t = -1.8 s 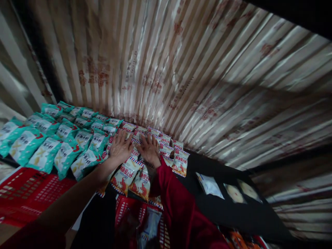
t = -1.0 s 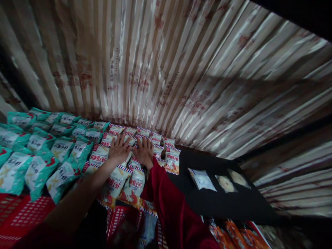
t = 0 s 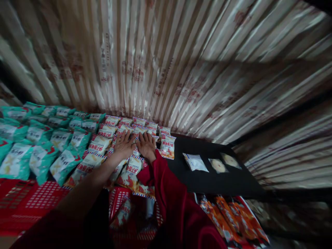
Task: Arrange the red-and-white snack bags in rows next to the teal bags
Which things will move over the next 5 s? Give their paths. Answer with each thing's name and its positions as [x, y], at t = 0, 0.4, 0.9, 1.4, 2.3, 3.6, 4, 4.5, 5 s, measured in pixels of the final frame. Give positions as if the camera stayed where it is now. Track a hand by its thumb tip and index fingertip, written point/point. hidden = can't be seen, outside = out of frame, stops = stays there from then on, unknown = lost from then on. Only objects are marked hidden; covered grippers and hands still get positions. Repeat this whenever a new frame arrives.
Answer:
left hand: [136, 144]/[135, 135] [127, 143]/[126, 133] [95, 133]/[96, 123] [55, 150]/[52, 137] [60, 140]/[58, 129] [125, 177]/[126, 164] stops
right hand: [138, 141]/[141, 133] [130, 141]/[134, 132] [99, 133]/[101, 123] [66, 143]/[72, 131] [66, 136]/[71, 126] unknown

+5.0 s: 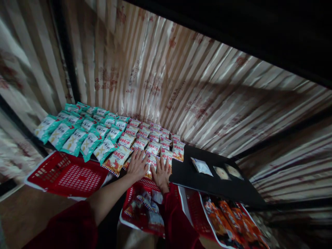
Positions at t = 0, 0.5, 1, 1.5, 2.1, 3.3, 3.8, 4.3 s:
left hand: [148, 165]/[148, 155] [131, 166]/[135, 154] [76, 152]/[81, 140] [60, 159]/[69, 147] [33, 161]/[46, 150] [2, 160]/[23, 156] [26, 155]/[43, 151] [38, 163]/[51, 162]
right hand: [152, 166]/[157, 159] [140, 162]/[147, 154] [93, 160]/[101, 150] [77, 165]/[89, 156] [65, 156]/[78, 145] [65, 144]/[73, 135] [78, 141]/[87, 135] [87, 136]/[94, 131]

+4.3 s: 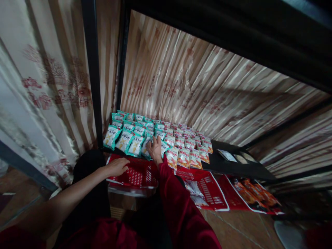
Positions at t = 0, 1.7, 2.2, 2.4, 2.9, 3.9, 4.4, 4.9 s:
left hand: [127, 167]/[130, 165] [124, 194]/[129, 193] [125, 146]/[128, 138] [126, 147]/[128, 139] [125, 149]/[127, 140] [124, 152]/[126, 143] [124, 150]/[123, 141] [125, 150]/[129, 142]
right hand: [150, 142]/[151, 136] [147, 142]/[150, 135] [134, 140]/[134, 132] [130, 139]/[133, 131] [129, 139]/[131, 132] [131, 149]/[131, 141] [134, 150]/[132, 142] [135, 150]/[132, 142]

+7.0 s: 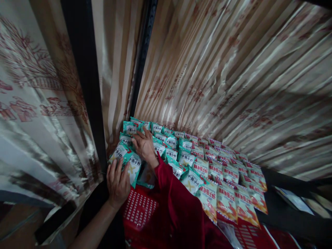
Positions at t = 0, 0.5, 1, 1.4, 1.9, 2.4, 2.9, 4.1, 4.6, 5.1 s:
teal snack bag: [147, 176] [147, 176] [147, 176] [149, 169] [150, 172] stops
left hand: [127, 174]/[131, 164] [127, 171]/[127, 158] [133, 170]/[130, 156] [130, 175]/[132, 162] [149, 164]/[152, 154] [155, 133]/[152, 129] [153, 136]/[151, 132] [142, 123]/[141, 124] [143, 123]/[143, 122] [152, 132]/[152, 135]
right hand: [134, 140]/[133, 135] [128, 134]/[127, 136] [127, 133]/[125, 132] [149, 177]/[144, 166] [187, 185]/[186, 171] [158, 132]/[158, 128] [156, 133]/[155, 131] [144, 123]/[144, 125] [157, 122]/[157, 124] [158, 123]/[154, 128]

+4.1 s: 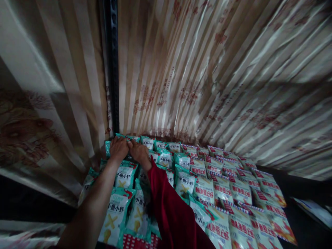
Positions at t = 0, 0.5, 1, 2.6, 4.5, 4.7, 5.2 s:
teal snack bag: [114, 216] [114, 216] [114, 216] [114, 216] [114, 216] [114, 216] [110, 226]
teal snack bag: [139, 211] [139, 211] [139, 211] [139, 211] [139, 211] [139, 211] [136, 222]
left hand: [127, 142]/[127, 142] [128, 142]/[129, 139] [140, 152]/[140, 155] [146, 157]/[142, 162] outside/[191, 236] outside outside/[117, 238]
right hand: [129, 143]/[131, 143] [144, 140]/[146, 141] [146, 141]/[143, 145] [155, 149]/[159, 147] unknown

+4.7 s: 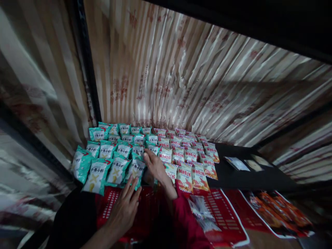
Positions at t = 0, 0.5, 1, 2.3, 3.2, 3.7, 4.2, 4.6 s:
teal snack bag: [81, 165] [81, 165] [85, 160] [86, 160] [85, 160] [85, 160] [86, 157] [84, 155]
teal snack bag: [96, 176] [96, 173] [94, 172] [97, 163] [94, 161] [95, 163] [94, 162] [95, 160]
teal snack bag: [117, 171] [113, 170] [107, 168] stops
left hand: [133, 199]/[143, 186] [100, 196]/[100, 179] [84, 197]/[86, 181] [81, 189]/[83, 174] [81, 190]/[84, 175] [79, 192]/[83, 177] [81, 188]/[89, 174] [92, 173]/[94, 161]
right hand: [145, 153]/[143, 148] [112, 175]/[110, 165] [95, 187]/[92, 176] [99, 172]/[107, 154] [96, 170]/[104, 152] [98, 171]/[104, 152] stops

